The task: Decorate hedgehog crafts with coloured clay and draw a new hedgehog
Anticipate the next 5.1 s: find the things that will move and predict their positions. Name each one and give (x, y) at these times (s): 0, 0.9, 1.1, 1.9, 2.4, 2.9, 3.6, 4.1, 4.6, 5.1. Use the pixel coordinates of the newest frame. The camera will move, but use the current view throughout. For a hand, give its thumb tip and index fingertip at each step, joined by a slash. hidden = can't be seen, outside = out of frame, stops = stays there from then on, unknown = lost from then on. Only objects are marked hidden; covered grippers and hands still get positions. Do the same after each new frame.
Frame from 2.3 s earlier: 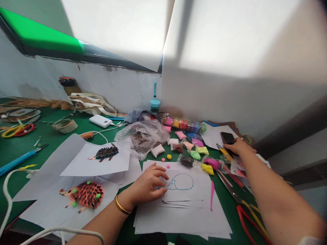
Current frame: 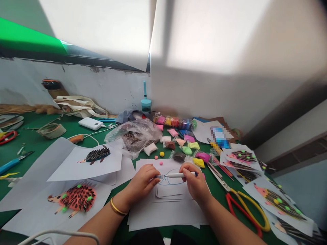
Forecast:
white marker pen: (179, 175) (180, 175) (179, 175) (176, 178) (174, 177) (173, 175) (169, 174) (170, 176) (169, 177) (168, 179)
left hand: (160, 180)/(160, 179) (161, 181)/(161, 180) (161, 181)/(161, 180) (162, 182)/(161, 182) (161, 180)/(158, 185) (160, 177)/(159, 179) (157, 173)/(156, 178) (159, 174)/(158, 178) (156, 169)/(154, 178) (157, 171)/(155, 180)
right hand: (183, 170)/(181, 174) (183, 169)/(181, 174) (183, 169)/(182, 174) (179, 171)/(178, 177) (176, 172)/(178, 179) (175, 170)/(175, 175) (172, 176)/(169, 175) (174, 172)/(169, 176) (170, 181)/(170, 180) (169, 183)/(169, 185)

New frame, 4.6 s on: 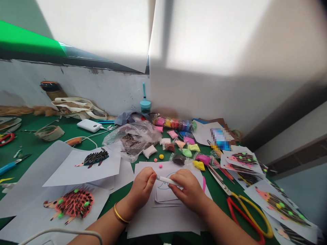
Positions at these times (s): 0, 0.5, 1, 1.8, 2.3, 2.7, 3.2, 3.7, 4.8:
white marker pen: (168, 181) (167, 184) (168, 179) (167, 180) (168, 176) (165, 171) (149, 156) (154, 157) (155, 158)
left hand: (155, 173)/(153, 182) (156, 175)/(154, 184) (158, 174)/(159, 177) (159, 177)/(161, 176) (157, 175)/(159, 170) (152, 168)/(153, 168) (146, 162)/(147, 156) (150, 169)/(152, 159) (162, 204)/(165, 172)
right hand: (170, 185)/(169, 184) (168, 188)/(168, 190) (171, 182)/(170, 178) (172, 180)/(169, 181) (174, 179)/(173, 172) (177, 175)/(177, 160) (177, 175)/(175, 162) (176, 175)/(172, 168) (184, 174)/(179, 170)

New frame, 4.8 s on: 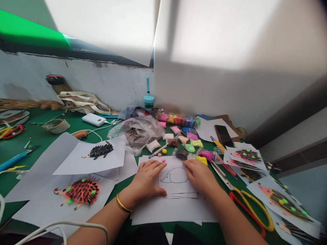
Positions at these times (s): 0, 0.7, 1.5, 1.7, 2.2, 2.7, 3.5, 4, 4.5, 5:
small peach clay ball: (159, 154) (159, 154) (159, 154) (160, 155) (161, 155) (164, 163) (169, 174) stops
paper with blue hedgehog outline: (176, 178) (175, 180) (169, 185) stops
left hand: (165, 195)/(168, 165) (162, 197)/(165, 162) (156, 166)/(159, 158) (157, 158)/(161, 156) (161, 156)/(161, 157) (165, 161)/(164, 169) (169, 174)/(168, 178) stops
right hand: (187, 168)/(182, 164) (186, 167)/(182, 166) (184, 166)/(182, 168) (183, 166)/(180, 167) (181, 169)/(177, 167) (165, 172)/(162, 164) (170, 177)/(166, 174) stops

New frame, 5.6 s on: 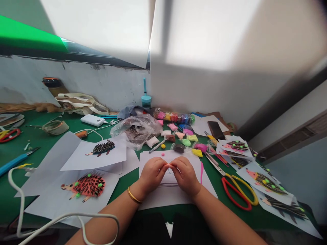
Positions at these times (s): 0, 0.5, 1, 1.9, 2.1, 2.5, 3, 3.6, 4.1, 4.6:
small peach clay ball: (169, 165) (169, 164) (169, 164) (169, 163) (169, 155) stops
left hand: (169, 167)/(167, 170) (169, 166)/(167, 168) (170, 166)/(170, 162) (168, 164)/(170, 165) (168, 158)/(172, 153) (167, 157)/(168, 157) (167, 156)/(167, 156) (170, 159)/(169, 160) stops
right hand: (171, 166)/(169, 167) (172, 166)/(169, 167) (172, 166)/(169, 166) (170, 165)/(169, 167) (168, 161)/(169, 160) (170, 156)/(171, 159) (168, 162)/(169, 156) (172, 159)/(170, 160) (172, 158)/(171, 160) (170, 160)/(167, 156)

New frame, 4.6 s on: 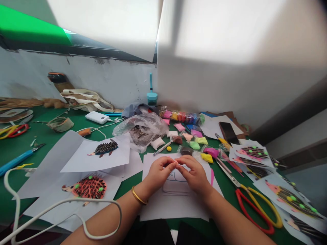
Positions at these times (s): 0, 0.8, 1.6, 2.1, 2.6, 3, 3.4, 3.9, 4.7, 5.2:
small peach clay ball: (176, 161) (174, 163) (173, 164) (174, 162) (175, 162) (171, 163) (172, 160) (172, 163) (173, 166) (174, 168)
left hand: (178, 163)/(177, 167) (176, 162)/(174, 167) (177, 162)/(173, 171) (176, 160)/(175, 167) (176, 163)/(174, 167) (171, 157)/(174, 169) (172, 158)/(172, 167) (174, 162)/(172, 166) (174, 161)/(172, 172) (176, 166)/(173, 175)
right hand: (177, 166)/(174, 162) (176, 168)/(174, 165) (175, 168)/(172, 165) (175, 167)/(173, 160) (173, 167)/(174, 162) (174, 164)/(173, 167) (174, 165)/(169, 156) (172, 166)/(171, 161) (173, 166)/(172, 168) (172, 170)/(174, 171)

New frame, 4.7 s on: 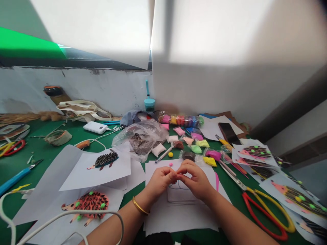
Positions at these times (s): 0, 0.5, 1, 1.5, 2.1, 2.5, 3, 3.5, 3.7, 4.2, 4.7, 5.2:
small peach clay ball: (177, 174) (178, 177) (175, 171) (175, 171) (177, 173) (177, 175) (169, 163) (170, 163) (171, 164) (175, 172) (175, 171) (176, 169)
paper with blue hedgehog outline: (179, 188) (179, 188) (179, 188) (179, 188) (179, 188) (179, 188) (178, 184) (182, 178) (182, 178) (178, 183) stops
left hand: (178, 170)/(176, 181) (180, 175)/(178, 184) (177, 169)/(175, 176) (179, 170)/(178, 178) (180, 173)/(179, 177) (180, 172)/(180, 182) (169, 162)/(170, 159) (171, 162)/(170, 160) (173, 164)/(171, 162) (175, 165)/(176, 180) (176, 167)/(174, 176) (176, 171)/(176, 171)
right hand: (177, 174)/(176, 176) (176, 179)/(178, 179) (175, 175)/(173, 174) (179, 175)/(171, 166) (175, 179)/(172, 169) (177, 176)/(175, 176) (183, 186)/(175, 178) (188, 164)/(183, 161) (188, 162)/(182, 159) (176, 174)/(173, 174) (177, 173)/(174, 173) (177, 170)/(176, 174)

